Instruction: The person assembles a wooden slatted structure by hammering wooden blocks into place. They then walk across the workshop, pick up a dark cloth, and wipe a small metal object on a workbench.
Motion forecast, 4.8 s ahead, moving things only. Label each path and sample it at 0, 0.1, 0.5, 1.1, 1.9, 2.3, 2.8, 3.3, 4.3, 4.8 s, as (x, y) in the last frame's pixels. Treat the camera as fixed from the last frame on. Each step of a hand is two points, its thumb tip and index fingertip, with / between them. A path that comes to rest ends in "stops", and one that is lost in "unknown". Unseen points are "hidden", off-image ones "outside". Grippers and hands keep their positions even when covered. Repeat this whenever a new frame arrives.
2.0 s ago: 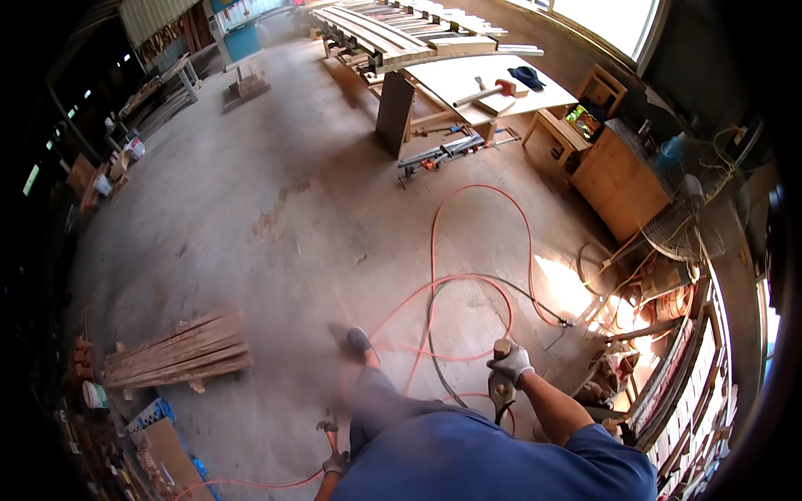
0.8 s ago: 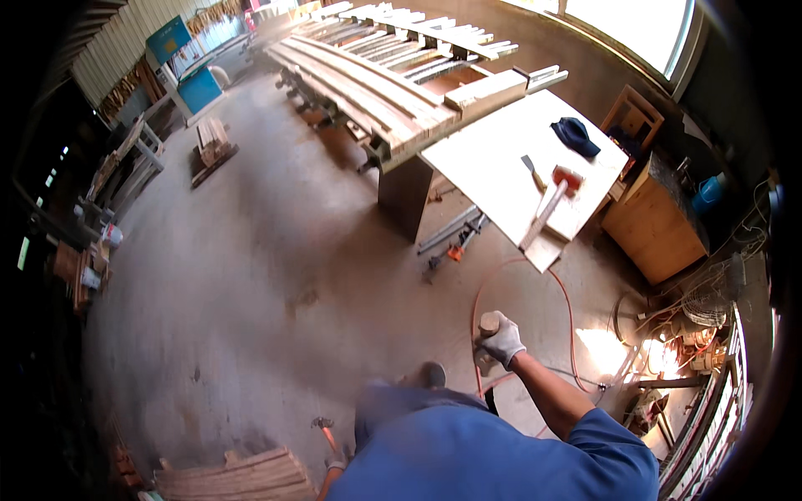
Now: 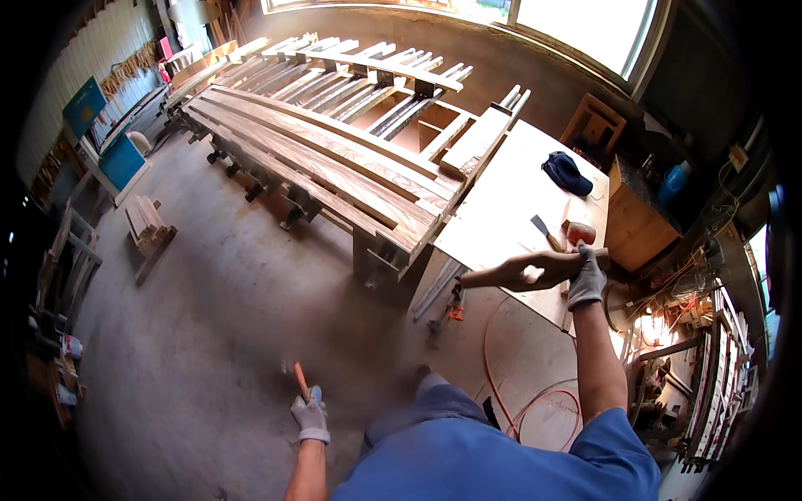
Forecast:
claw hammer with orange handle: (301, 380) (299, 346) (315, 264) (361, 197) (385, 194) (387, 180) (388, 173) stops
wooden clamp wrench with central hole: (533, 272) (539, 256) (522, 252) (491, 262) (483, 254) (483, 271) (384, 316) (363, 310) (381, 330) (358, 266)
left hand: (315, 387)/(315, 394) (315, 363)/(314, 370) (323, 286)/(319, 306) (353, 210)/(349, 208) (365, 196)/(369, 191) (370, 183)/(376, 175) (378, 181)/(388, 160) stops
right hand: (584, 244)/(583, 245) (593, 237)/(589, 240) (568, 272)/(558, 269) (508, 308)/(495, 310) (474, 296)/(491, 304) (424, 293)/(428, 298) (351, 305)/(353, 313) (331, 294)/(333, 304) (354, 300)/(357, 308) (358, 281)/(351, 256)

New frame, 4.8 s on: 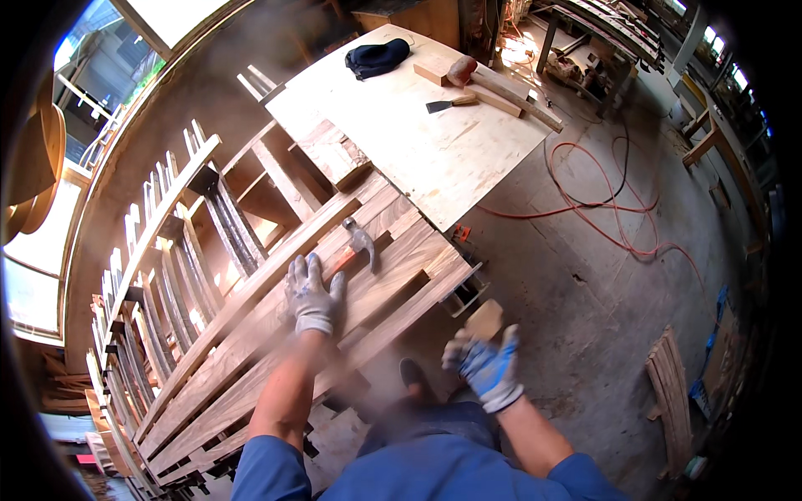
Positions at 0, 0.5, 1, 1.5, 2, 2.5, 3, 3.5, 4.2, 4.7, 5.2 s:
wooden clamp wrench with central hole: (480, 328) (474, 325) (470, 330) (484, 318) (499, 306) (481, 316) (480, 323) (504, 299) (501, 306) (493, 299) (498, 310)
right hand: (504, 330)/(462, 335) (485, 326)/(452, 329) (497, 289)/(491, 293) (516, 325)/(469, 322) (471, 326)/(473, 311) (522, 277)/(510, 265) (513, 316)/(462, 332) (480, 308)/(459, 317) (491, 296)/(475, 302) (513, 297)/(503, 280) (472, 321)/(470, 313)

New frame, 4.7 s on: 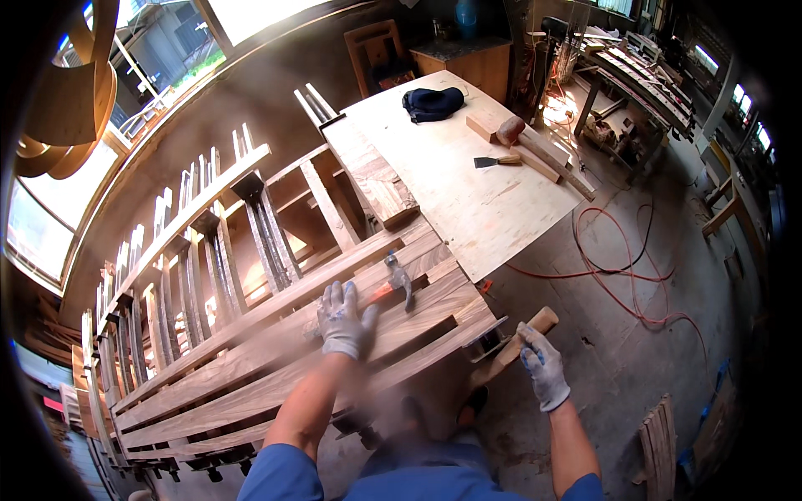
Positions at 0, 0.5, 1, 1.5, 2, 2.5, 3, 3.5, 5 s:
wooden clamp wrench with central hole: (511, 351) (508, 363) (497, 366) (508, 354) (484, 380) (515, 364) (493, 370) (489, 374) (486, 372)
right hand: (530, 351)/(522, 335) (482, 370)/(481, 362) (532, 375)/(483, 376) (506, 367)/(503, 351) (526, 334)/(521, 314) (459, 384)/(454, 387) (440, 394)/(433, 396) (451, 390)/(438, 400) (520, 342)/(529, 333)

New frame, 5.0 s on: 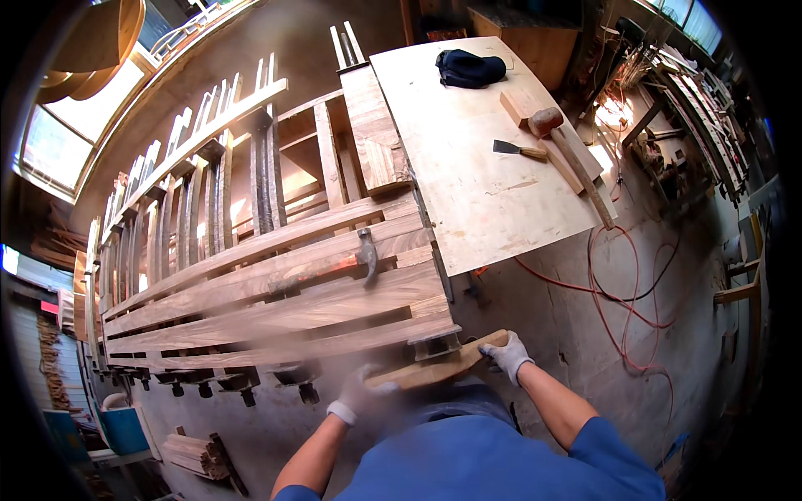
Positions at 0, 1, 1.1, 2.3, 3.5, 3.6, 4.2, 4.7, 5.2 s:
claw hammer with orange handle: (335, 267) (335, 267) (335, 267) (480, 257) (444, 264) (441, 262) (435, 267) (460, 245) (439, 226)
left hand: (394, 385)/(383, 374) (373, 331)/(359, 313) (361, 318)/(349, 298) (357, 261)/(330, 239) stops
right hand: (482, 348)/(497, 339) (484, 342)/(492, 338) (486, 341)/(494, 336) (484, 297)/(491, 298) (466, 295)/(481, 291) (466, 292)/(482, 290) (463, 299)/(479, 295) (477, 276)/(490, 278) (458, 257)/(474, 258)

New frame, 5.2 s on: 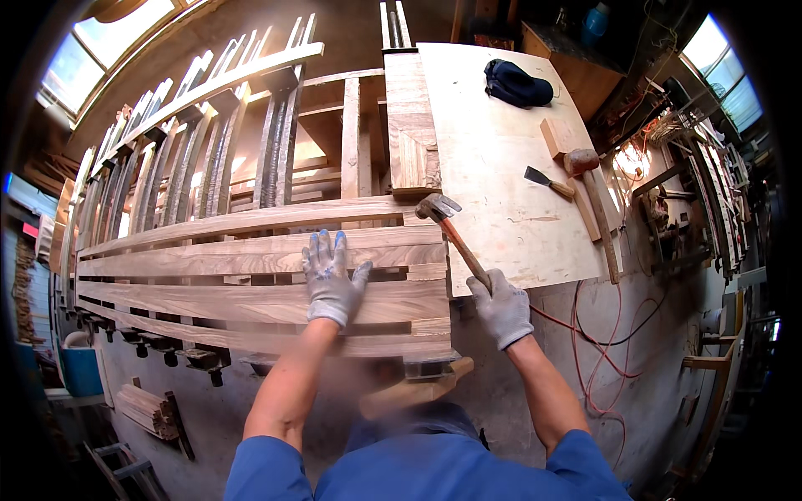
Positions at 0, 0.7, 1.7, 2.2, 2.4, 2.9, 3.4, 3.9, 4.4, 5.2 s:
claw hammer with orange handle: (460, 245) (448, 238) (454, 240) (469, 231) (460, 239) (469, 250) (487, 340) (496, 337) (498, 341) (504, 341)
right hand: (472, 282)/(486, 286) (462, 272)/(477, 273) (470, 277)/(486, 280) (483, 272)/(497, 276) (477, 275)/(492, 279) (484, 289)/(492, 294) (490, 361)/(502, 366) (497, 358)/(514, 361) (496, 360)/(512, 361) (502, 361)/(503, 379)

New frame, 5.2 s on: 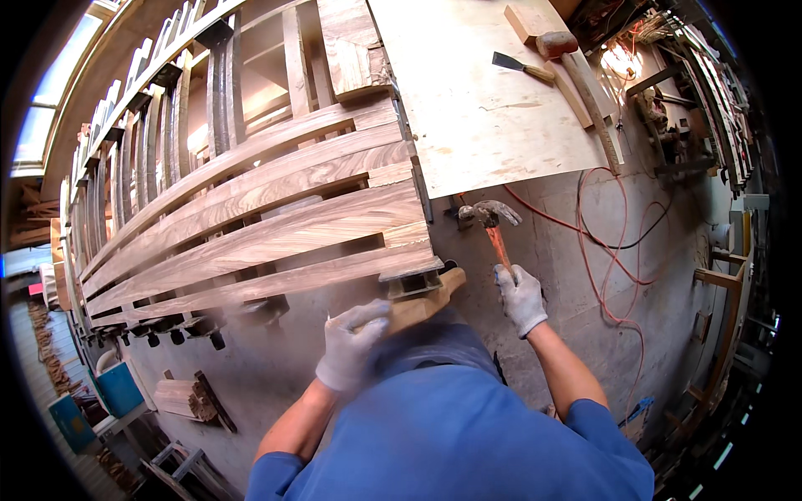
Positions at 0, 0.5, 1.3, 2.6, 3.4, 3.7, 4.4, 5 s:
claw hammer with orange handle: (497, 244) (490, 233) (471, 285) (548, 307) (546, 306) (550, 303) (547, 298) (495, 295)
wooden clamp wrench with central hole: (414, 307) (410, 310) (419, 307) (457, 305) (439, 311) (441, 317) (438, 339) (395, 423)
left hand: (384, 323)/(388, 309) (425, 336)/(434, 319) (419, 329)/(424, 315) (466, 318)/(461, 279) (463, 307)/(446, 287) (454, 321)/(445, 289) (446, 338)/(439, 328) (401, 427)/(390, 427)
right hand: (498, 267)/(503, 288) (488, 258)/(497, 276) (481, 304)/(488, 300) (541, 320)/(546, 326) (541, 318)/(547, 325) (545, 314)/(550, 321) (543, 310)/(551, 316) (494, 309)/(505, 313)

